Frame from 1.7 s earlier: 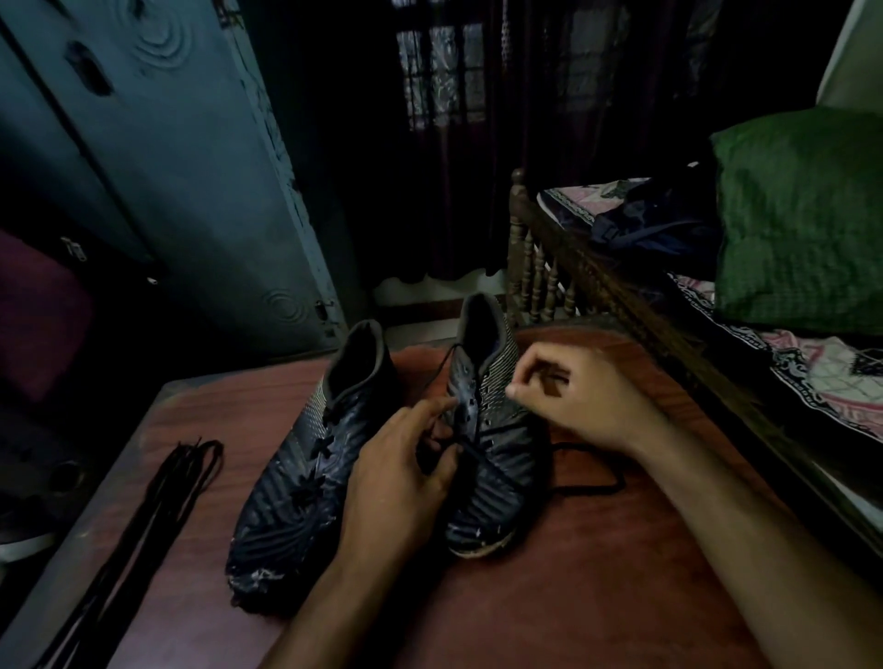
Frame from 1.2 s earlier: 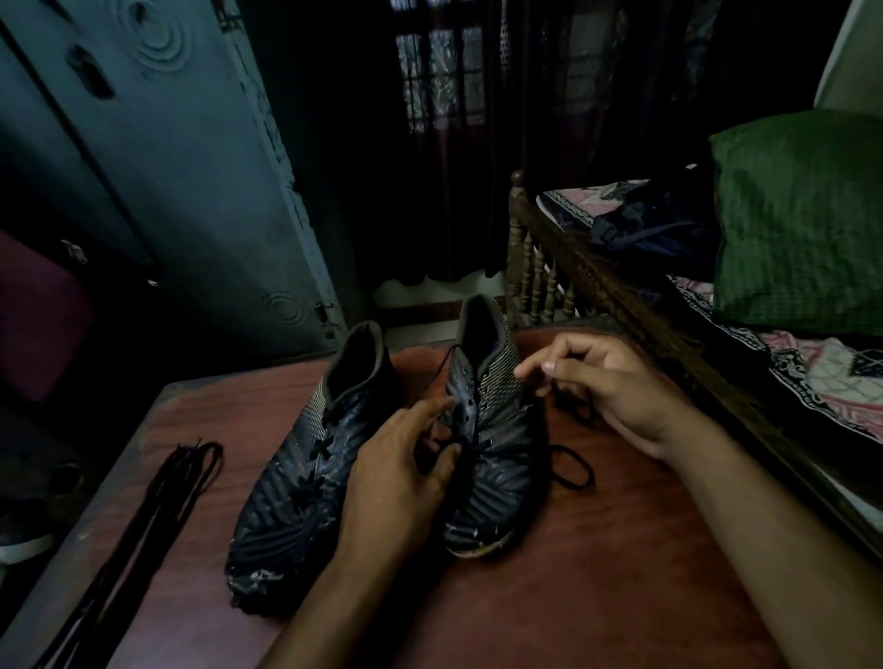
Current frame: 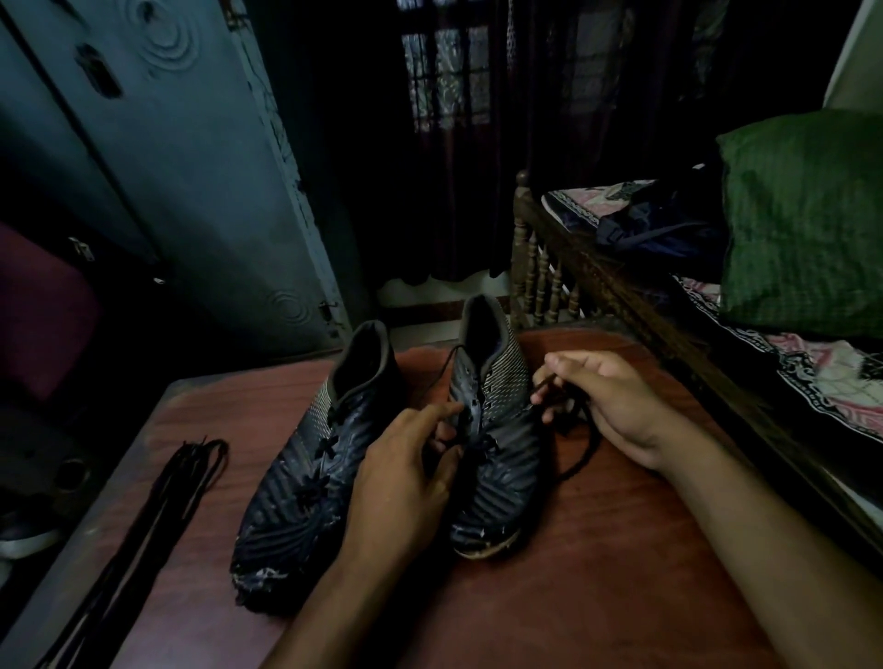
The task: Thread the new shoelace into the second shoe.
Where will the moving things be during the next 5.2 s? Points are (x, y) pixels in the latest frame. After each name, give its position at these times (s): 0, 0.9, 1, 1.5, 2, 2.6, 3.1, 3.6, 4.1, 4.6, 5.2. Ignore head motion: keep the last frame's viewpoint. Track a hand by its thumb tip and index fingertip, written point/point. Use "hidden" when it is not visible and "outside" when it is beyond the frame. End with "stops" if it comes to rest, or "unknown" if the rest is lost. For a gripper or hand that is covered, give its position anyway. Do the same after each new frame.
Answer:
black shoelace: (573, 414) (496, 427) (497, 434) (521, 409) (563, 366) (503, 401) (502, 418) (494, 422) (450, 484) (498, 399) (497, 393)
left hand: (458, 448)/(465, 403) (470, 445)/(467, 395) (471, 447)/(468, 394) (470, 447)/(467, 395) (470, 451)/(467, 398) (514, 416)/(516, 373) (426, 482)/(447, 450) (476, 433)/(487, 440) (494, 446)/(484, 406) (465, 408)/(474, 406) (479, 398)/(495, 388)
right hand: (545, 357)/(534, 384) (498, 397)/(521, 403) (497, 428)/(522, 420) (519, 388)/(524, 399) (589, 289)/(587, 341) (500, 354)/(504, 399) (604, 303)/(613, 361) (523, 358)/(553, 409) (506, 359)/(552, 406) (522, 353)/(558, 397) (514, 353)/(542, 404)

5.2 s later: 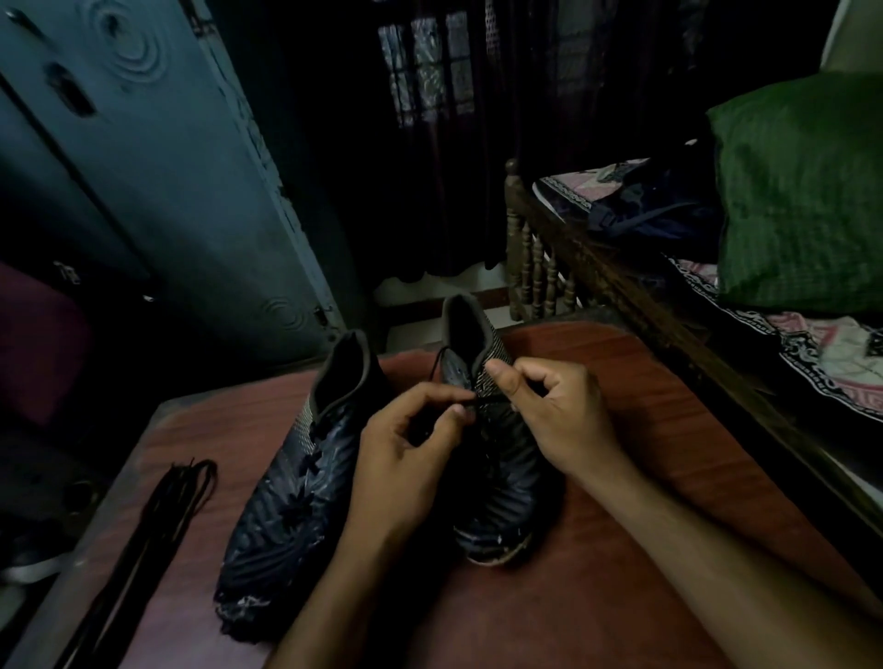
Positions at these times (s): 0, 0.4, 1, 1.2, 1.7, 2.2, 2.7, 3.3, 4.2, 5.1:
black shoelace: (480, 401) (467, 405) (485, 417) (470, 419) (474, 426) (477, 427) (478, 425) (477, 426) (479, 427) (478, 418)
left hand: (462, 407)/(477, 397) (452, 404)/(465, 408) (477, 420)/(483, 415) (460, 418)/(463, 426) (467, 424)/(474, 432) (475, 425)/(485, 424) (476, 420)/(485, 422) (476, 424)/(482, 428) (474, 423)/(482, 429) (473, 425)/(475, 412)
right hand: (494, 359)/(528, 408) (494, 370)/(481, 361) (496, 413)/(471, 364) (488, 418)/(476, 384) (482, 424)/(482, 397) (484, 425)/(491, 400) (487, 421)/(500, 400) (488, 424)/(493, 402) (485, 425)/(473, 381) (525, 372)/(517, 349)

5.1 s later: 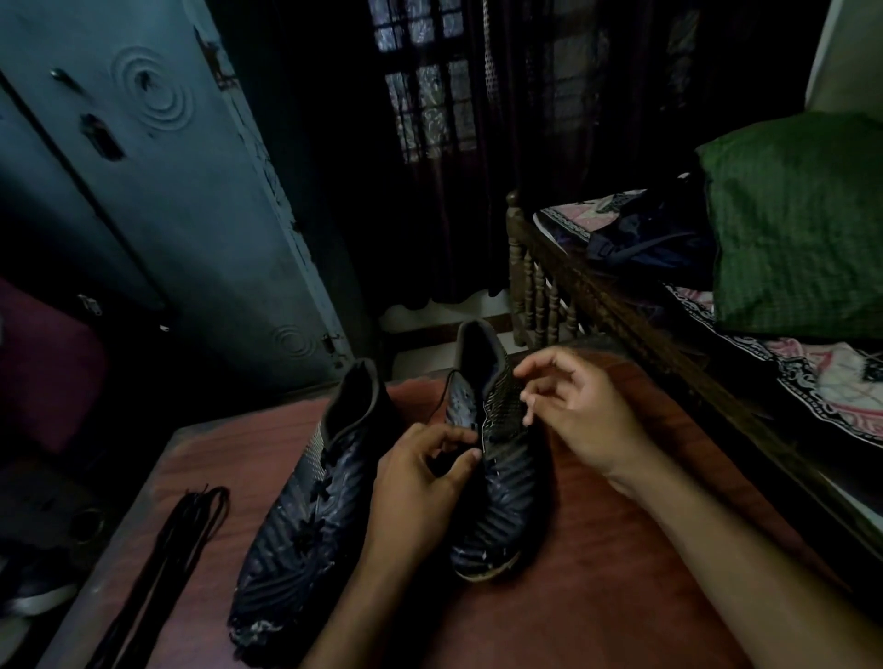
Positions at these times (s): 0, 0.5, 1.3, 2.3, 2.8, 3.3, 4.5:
black shoelace: (483, 444) (489, 438) (492, 445) (492, 453) (534, 394) (539, 392) (465, 416)
left hand: (478, 452)/(479, 439) (475, 449)/(480, 441) (438, 431)/(455, 401) (436, 442)/(459, 406) (459, 459)/(463, 408) (471, 464)/(484, 396) (434, 425)/(443, 410)
right hand: (527, 399)/(519, 377) (521, 408)/(505, 390) (496, 431)/(496, 430) (492, 451)/(501, 434) (553, 370)/(552, 377) (568, 362)/(565, 368) (480, 426)/(488, 373)

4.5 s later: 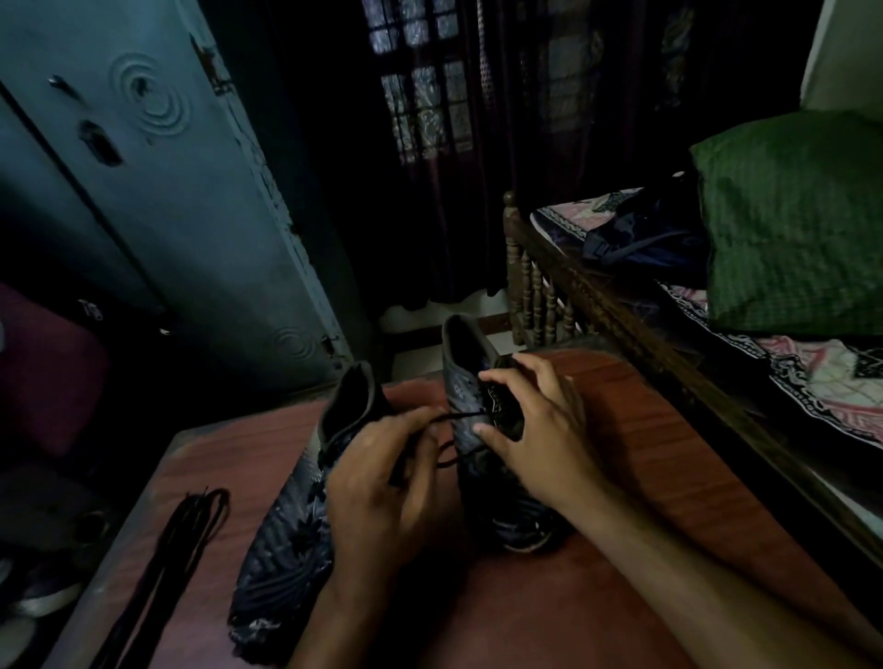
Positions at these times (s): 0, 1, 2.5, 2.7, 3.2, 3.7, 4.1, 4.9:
dark patterned sports shoe: (494, 444) (516, 464) (490, 453) (501, 455) (500, 466) (500, 470) (500, 465) (491, 450)
black shoelace: (458, 417) (472, 409) (490, 444) (490, 444) (490, 447) (484, 452) (483, 450) (453, 437)
left hand: (427, 426)/(435, 411) (349, 493)/(385, 473) (459, 447)/(447, 400) (478, 462)/(449, 381) (495, 490)/(457, 428) (480, 468)/(459, 411) (480, 468)/(452, 397) (421, 435)/(427, 446)
right hand: (474, 426)/(482, 374) (584, 355)/(569, 349) (489, 403)/(473, 395) (498, 404)/(485, 398) (491, 432)/(483, 433) (485, 449)/(474, 447) (482, 449)/(473, 448) (472, 463)/(465, 407)

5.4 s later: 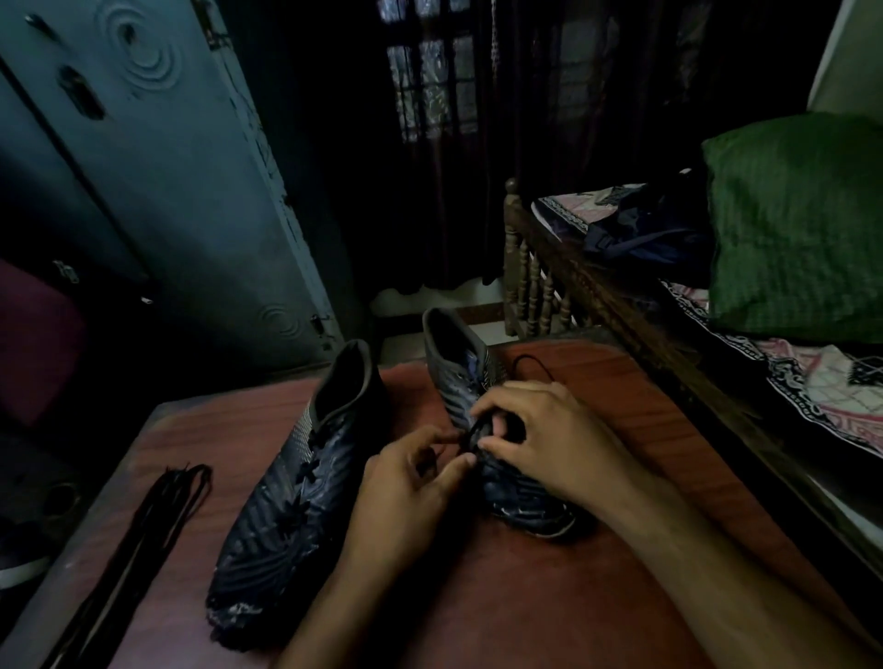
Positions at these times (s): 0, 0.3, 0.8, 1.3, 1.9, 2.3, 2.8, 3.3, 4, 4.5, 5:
dark patterned sports shoe: (494, 436) (494, 434) (493, 422) (489, 400) (489, 446) (486, 445) (498, 441) stops
black shoelace: (466, 441) (443, 423) (431, 458) (425, 463) (430, 448) (438, 439) (448, 420) (475, 423) (456, 423) (441, 472) (457, 421)
left hand: (471, 454)/(476, 452) (430, 437)/(424, 442) (411, 412)/(412, 401) (437, 440)/(451, 425) (413, 418)/(433, 414) (439, 429)/(441, 441) (433, 426)/(440, 432) (461, 430)/(464, 392) (442, 418)/(458, 410) (446, 442)/(476, 456) (485, 368)/(477, 420)
right hand: (476, 443)/(471, 420) (477, 437)/(486, 430) (450, 441)/(450, 437) (425, 445)/(421, 435) (494, 415)/(493, 407) (500, 398)/(497, 403) (512, 382)/(512, 384) (503, 396)/(493, 382) (476, 425)/(469, 418) (477, 410)/(479, 416) (497, 395)/(505, 405)

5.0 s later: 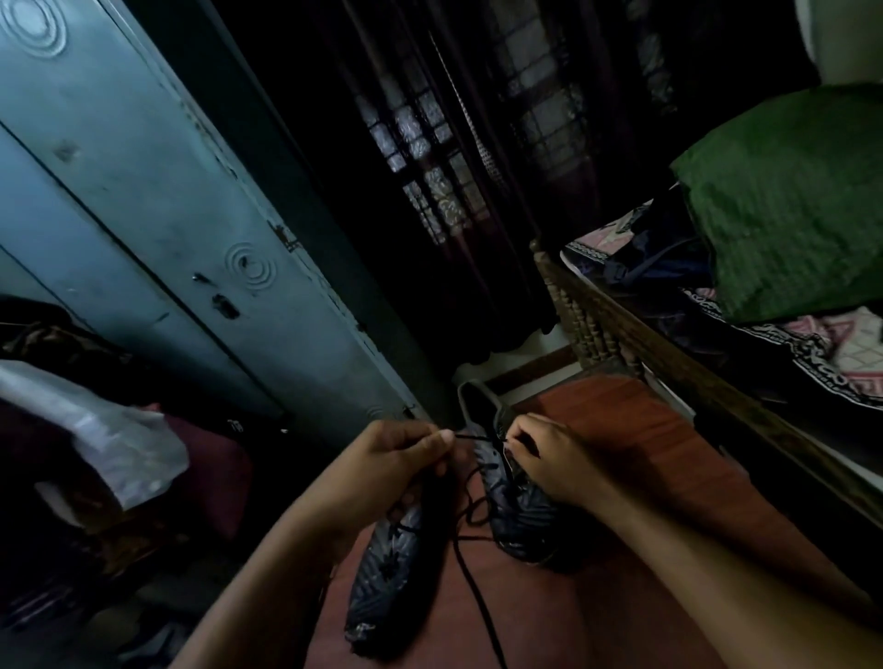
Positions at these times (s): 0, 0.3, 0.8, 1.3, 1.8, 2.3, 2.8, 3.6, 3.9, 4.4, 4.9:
dark patterned sports shoe: (513, 483) (502, 479) (502, 479) (502, 479) (502, 479) (474, 481) (470, 480) (491, 485) (494, 493) (495, 498) (493, 503)
black shoelace: (466, 469) (454, 501) (463, 489) (458, 500) (490, 437) (467, 468) (481, 467) (470, 466) (475, 466) (484, 471) (493, 473)
left hand: (447, 432)/(456, 465) (456, 413)/(450, 456) (454, 442)/(447, 473) (465, 449)/(464, 468) (452, 458)/(454, 468) (461, 468)/(458, 467) (474, 469)/(475, 456) (469, 466)/(469, 460) (477, 465)/(479, 462) (488, 473)/(481, 468) (494, 476)/(487, 471)
right hand: (509, 443)/(514, 449) (451, 461)/(453, 432) (533, 376)/(530, 406) (469, 441)/(487, 462) (543, 383)/(542, 407) (479, 454)/(495, 434) (484, 461)/(489, 463) (504, 457)/(483, 424) (505, 466)/(503, 443) (502, 471)/(498, 450) (500, 474)/(497, 467)

